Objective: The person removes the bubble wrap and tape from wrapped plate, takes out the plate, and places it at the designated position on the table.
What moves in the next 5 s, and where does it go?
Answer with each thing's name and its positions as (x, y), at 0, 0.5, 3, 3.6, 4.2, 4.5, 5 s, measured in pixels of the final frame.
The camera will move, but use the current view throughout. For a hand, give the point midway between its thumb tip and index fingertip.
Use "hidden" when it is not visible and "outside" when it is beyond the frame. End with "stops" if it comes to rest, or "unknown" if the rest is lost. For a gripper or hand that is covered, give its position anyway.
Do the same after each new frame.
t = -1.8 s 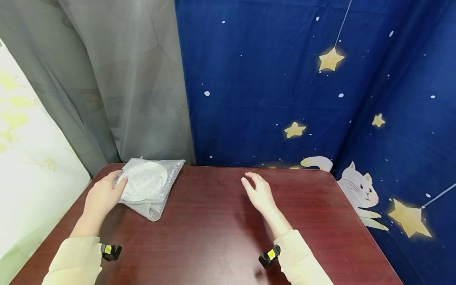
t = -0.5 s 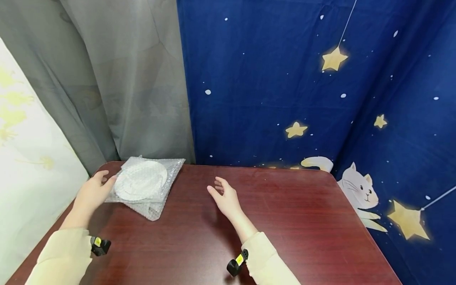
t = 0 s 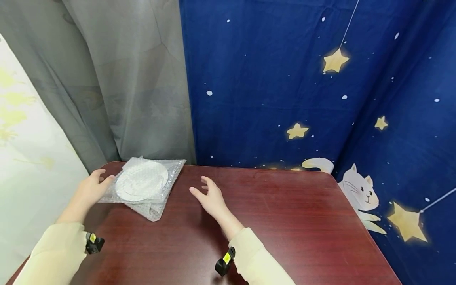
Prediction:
white plate with blue rim: (142, 181) (142, 181) (143, 185) (145, 190) (146, 191) (150, 190) (156, 189)
clear bubble wrap sheet: (145, 182) (145, 182) (143, 187) (144, 191) (145, 192) (149, 192) (156, 190)
right hand: (192, 183) (179, 183) (166, 186) (164, 191) (166, 192) (169, 193) (177, 192)

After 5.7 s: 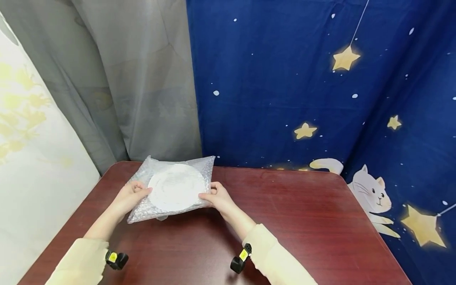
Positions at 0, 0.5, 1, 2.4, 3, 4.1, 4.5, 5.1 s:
white plate with blue rim: (177, 187) (187, 190) (201, 192) (233, 206) (238, 204) stops
clear bubble wrap sheet: (175, 188) (186, 192) (200, 194) (231, 206) (237, 204) stops
left hand: (144, 191) (154, 193) (169, 195) (202, 207) (209, 205) stops
right hand: (197, 192) (209, 195) (224, 198) (250, 216) (255, 213) (257, 213) (262, 205) (249, 201)

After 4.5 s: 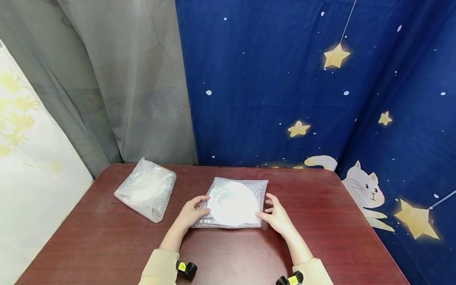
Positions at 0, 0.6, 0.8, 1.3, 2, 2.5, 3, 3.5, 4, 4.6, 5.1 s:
right hand: (258, 204) (244, 200) (238, 203) (230, 206) (225, 210) (225, 210) (227, 213) (229, 214) (231, 215) (233, 212) (232, 209)

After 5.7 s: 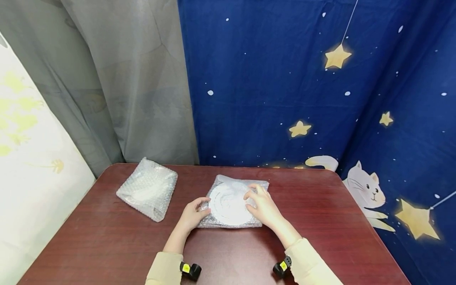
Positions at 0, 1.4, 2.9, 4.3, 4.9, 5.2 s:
left hand: (206, 206) (204, 202) (207, 209) (199, 200) (194, 199) (187, 198)
right hand: (242, 204) (252, 186) (244, 208) (263, 206) (275, 206) (280, 210)

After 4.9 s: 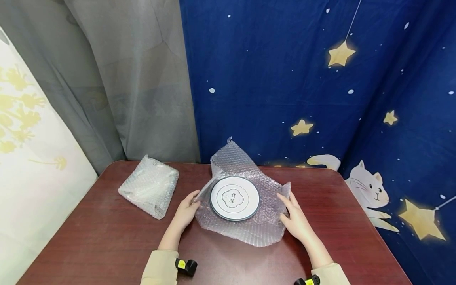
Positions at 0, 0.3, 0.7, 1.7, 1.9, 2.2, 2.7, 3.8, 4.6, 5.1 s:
left hand: (194, 197) (188, 196) (183, 195) (175, 193) (175, 193) (179, 197) (186, 203) (198, 211) stops
right hand: (276, 205) (281, 209) (285, 210) (282, 214) (279, 215) (277, 215) (269, 208) (256, 205) (252, 207) (251, 210)

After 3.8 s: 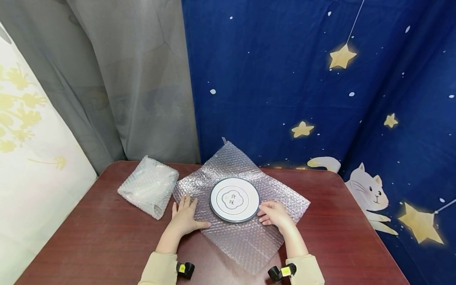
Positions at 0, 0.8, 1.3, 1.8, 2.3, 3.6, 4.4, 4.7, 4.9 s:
white plate with blue rim: (234, 199) (234, 199) (235, 200) (237, 201) (241, 200) (258, 188) (276, 183) (281, 182) (285, 181)
right hand: (256, 207) (252, 208) (251, 212) (253, 216) (257, 215) (273, 204) (287, 201) (292, 200) (294, 199)

